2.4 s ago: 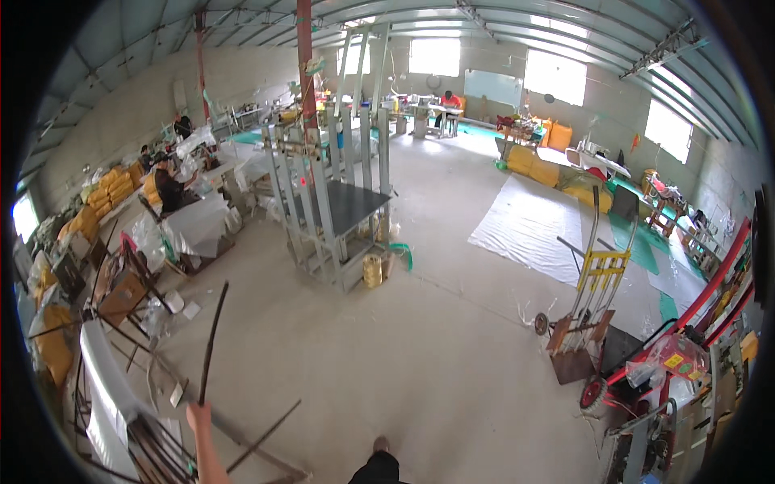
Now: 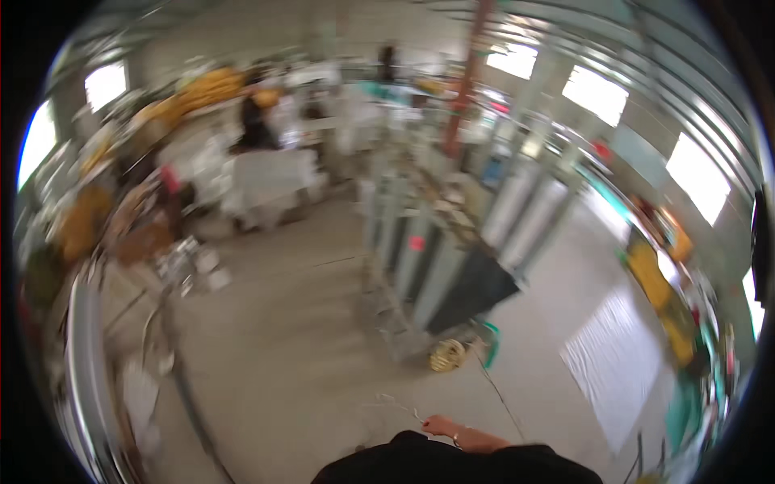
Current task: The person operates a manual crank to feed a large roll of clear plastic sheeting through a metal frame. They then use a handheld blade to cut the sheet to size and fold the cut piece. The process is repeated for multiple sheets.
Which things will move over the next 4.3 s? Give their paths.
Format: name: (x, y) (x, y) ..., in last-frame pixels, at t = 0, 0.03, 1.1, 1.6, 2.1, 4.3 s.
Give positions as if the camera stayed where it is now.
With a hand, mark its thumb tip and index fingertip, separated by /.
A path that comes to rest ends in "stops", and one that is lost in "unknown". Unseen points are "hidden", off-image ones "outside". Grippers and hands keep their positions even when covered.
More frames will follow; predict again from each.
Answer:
spoked metal winding reel: (91, 375) (91, 396) (97, 392) (94, 376) (94, 346) (94, 303)
clear plastic sheeting: (80, 351) (80, 351) (80, 351) (80, 351) (83, 342) (94, 383)
left hand: outside outside outside (128, 376)/(117, 370) (77, 351)/(78, 362) (75, 381)/(74, 390)
right hand: (420, 428)/(423, 426) (419, 427)/(423, 425) (280, 344)/(283, 345) (218, 327)/(223, 327) (143, 279)/(143, 273) (163, 261)/(160, 248)

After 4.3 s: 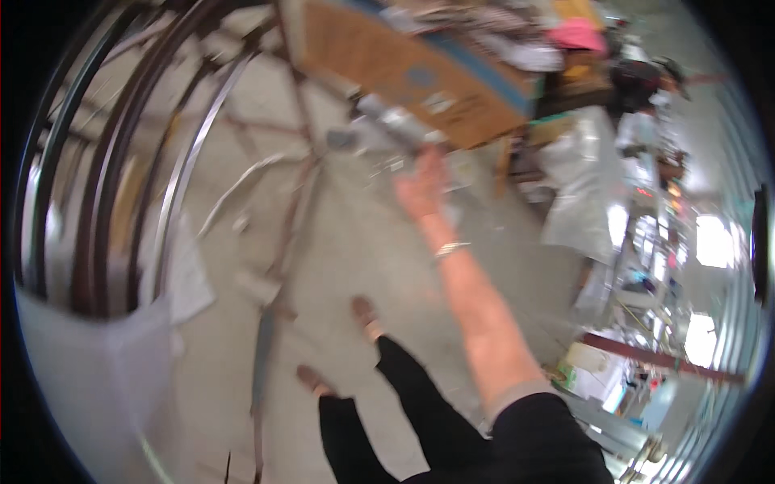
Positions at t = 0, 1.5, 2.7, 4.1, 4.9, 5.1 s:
spoked metal winding reel: (103, 284) (103, 284) (103, 284) (103, 284) (91, 383) (97, 392)
clear plastic sheeting: (103, 387) (123, 366) (104, 320) (61, 301) (96, 374) (99, 376)
cleaver: (262, 292) (398, 368) (611, 178) (487, 198) (483, 203) (490, 197)
right hand: (404, 177)/(426, 146) (386, 375)/(398, 368) (590, 255)/(605, 251) (484, 253)/(484, 253) (477, 250)/(484, 248) (486, 243)/(497, 239)

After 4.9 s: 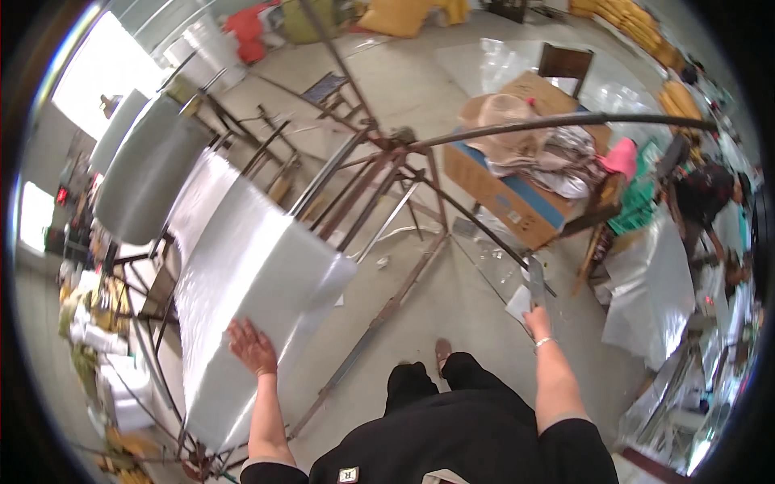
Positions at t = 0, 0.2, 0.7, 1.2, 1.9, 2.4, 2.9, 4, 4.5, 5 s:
spoked metal winding reel: (272, 290) (274, 297) (277, 311) (279, 324) (272, 333) (288, 334) (290, 324) (322, 302) (319, 328) (319, 328)
clear plastic sheeting: (252, 296) (253, 298) (255, 303) (258, 309) (241, 311) (252, 308) (247, 291) (253, 267) (257, 272) (243, 280)
cleaver: (535, 284) (540, 281) (439, 269) (404, 263) (403, 258) (410, 243) (404, 247) (387, 269) (382, 273) (391, 288)
right hand: (523, 314)/(531, 315) (530, 310)/(540, 310) (457, 291)/(464, 299) (429, 278)/(439, 279) (427, 264)/(435, 261) (429, 248)/(436, 246) (427, 254)/(434, 252) (408, 277)/(413, 273) (401, 279)/(404, 278) (405, 292)/(408, 288)

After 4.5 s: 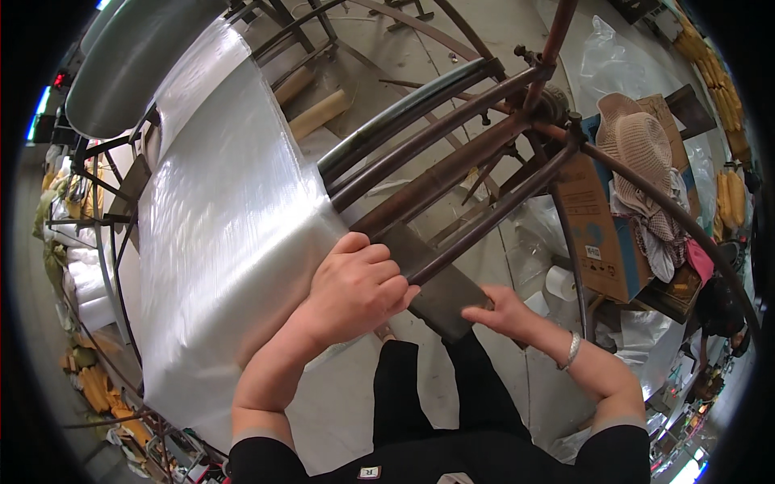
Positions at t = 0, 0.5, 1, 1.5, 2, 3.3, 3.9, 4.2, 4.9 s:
spoked metal winding reel: (315, 272) (315, 272) (315, 272) (315, 272) (315, 272) (315, 272) (315, 272) (315, 272) (290, 281)
clear plastic sheeting: (236, 260) (211, 264) (199, 279) (235, 269) (213, 305) (226, 297) (220, 303) (192, 320) (213, 323)
cleaver: (438, 288) (442, 311) (432, 324) (401, 337) (423, 328) (382, 364) (371, 366) (355, 363) (373, 383)
left hand: (409, 291)/(384, 298) (409, 283)/(388, 291) (427, 288)/(409, 289) (419, 285)/(404, 287) (445, 273)/(442, 269) (416, 284)/(412, 282) (420, 283)/(416, 282) (289, 344)/(261, 298) (201, 324)/(190, 316)
right hand: (468, 315)/(467, 305) (464, 331)/(464, 317) (444, 336)/(449, 326) (406, 342)/(412, 329) (426, 326)/(430, 321) (386, 368)/(391, 353) (354, 370)/(352, 353) (359, 361)/(364, 347) (392, 407)/(404, 391)

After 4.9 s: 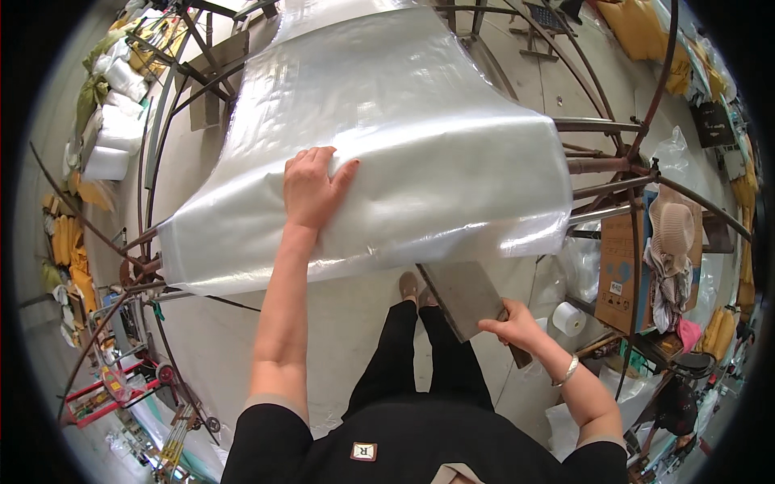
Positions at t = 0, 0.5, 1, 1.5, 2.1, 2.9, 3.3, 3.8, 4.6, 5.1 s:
clear plastic sheeting: (369, 169) (364, 178) (339, 182) (335, 183) (329, 186) (312, 190) (301, 190) (298, 194) (290, 200) (274, 207)
cleaver: (466, 299) (453, 300) (432, 304) (414, 300) (402, 306) (359, 291) (312, 298) (310, 297) (296, 317) (292, 305)
left hand: (356, 164)/(332, 155) (356, 158)/(331, 151) (361, 162)/(338, 156) (359, 161)/(337, 158) (361, 158)/(339, 153) (370, 153)/(348, 151) (375, 153)/(356, 149) (251, 180)/(245, 179) (255, 177)/(249, 177) (252, 187)/(242, 186)
right hand: (481, 324)/(486, 316) (467, 322)/(469, 311) (444, 328)/(450, 321) (423, 323)/(432, 316) (414, 331)/(419, 323) (334, 299)/(344, 295) (329, 316)/(337, 305) (307, 308)/(319, 300) (300, 343)/(311, 335) (289, 318)/(298, 313)

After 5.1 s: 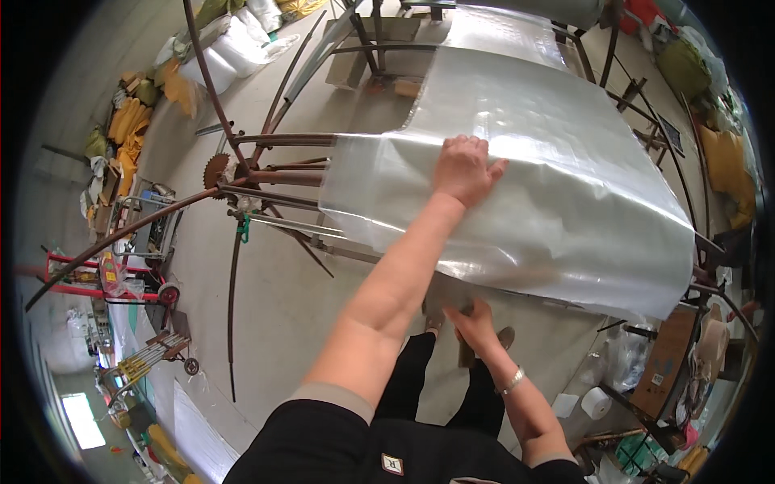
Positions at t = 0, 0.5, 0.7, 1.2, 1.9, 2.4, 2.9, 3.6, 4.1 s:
clear plastic sheeting: (515, 194) (504, 187) (492, 187) (482, 188) (533, 202) (563, 227) (533, 183) (564, 212) (604, 223)
cleaver: (448, 296) (448, 282) (448, 306) (405, 280) (445, 331) hidden hidden (589, 322) (589, 322)
left hand: (503, 163)/(483, 155) (505, 172)/(485, 165) (505, 175)/(487, 168) (506, 172)/(487, 164) (494, 169)/(474, 157) (457, 130)/(438, 130) (419, 108)/(400, 107) (462, 154)/(444, 146) (466, 159)/(448, 149)
right hand: (448, 309)/(454, 307) (433, 287)/(445, 289) (439, 320)/(448, 318) (416, 303)/(425, 303) (445, 346)/(446, 332) (531, 312)/(534, 303) (516, 316)/(523, 311) (631, 338)/(633, 335) (653, 320)/(655, 320)

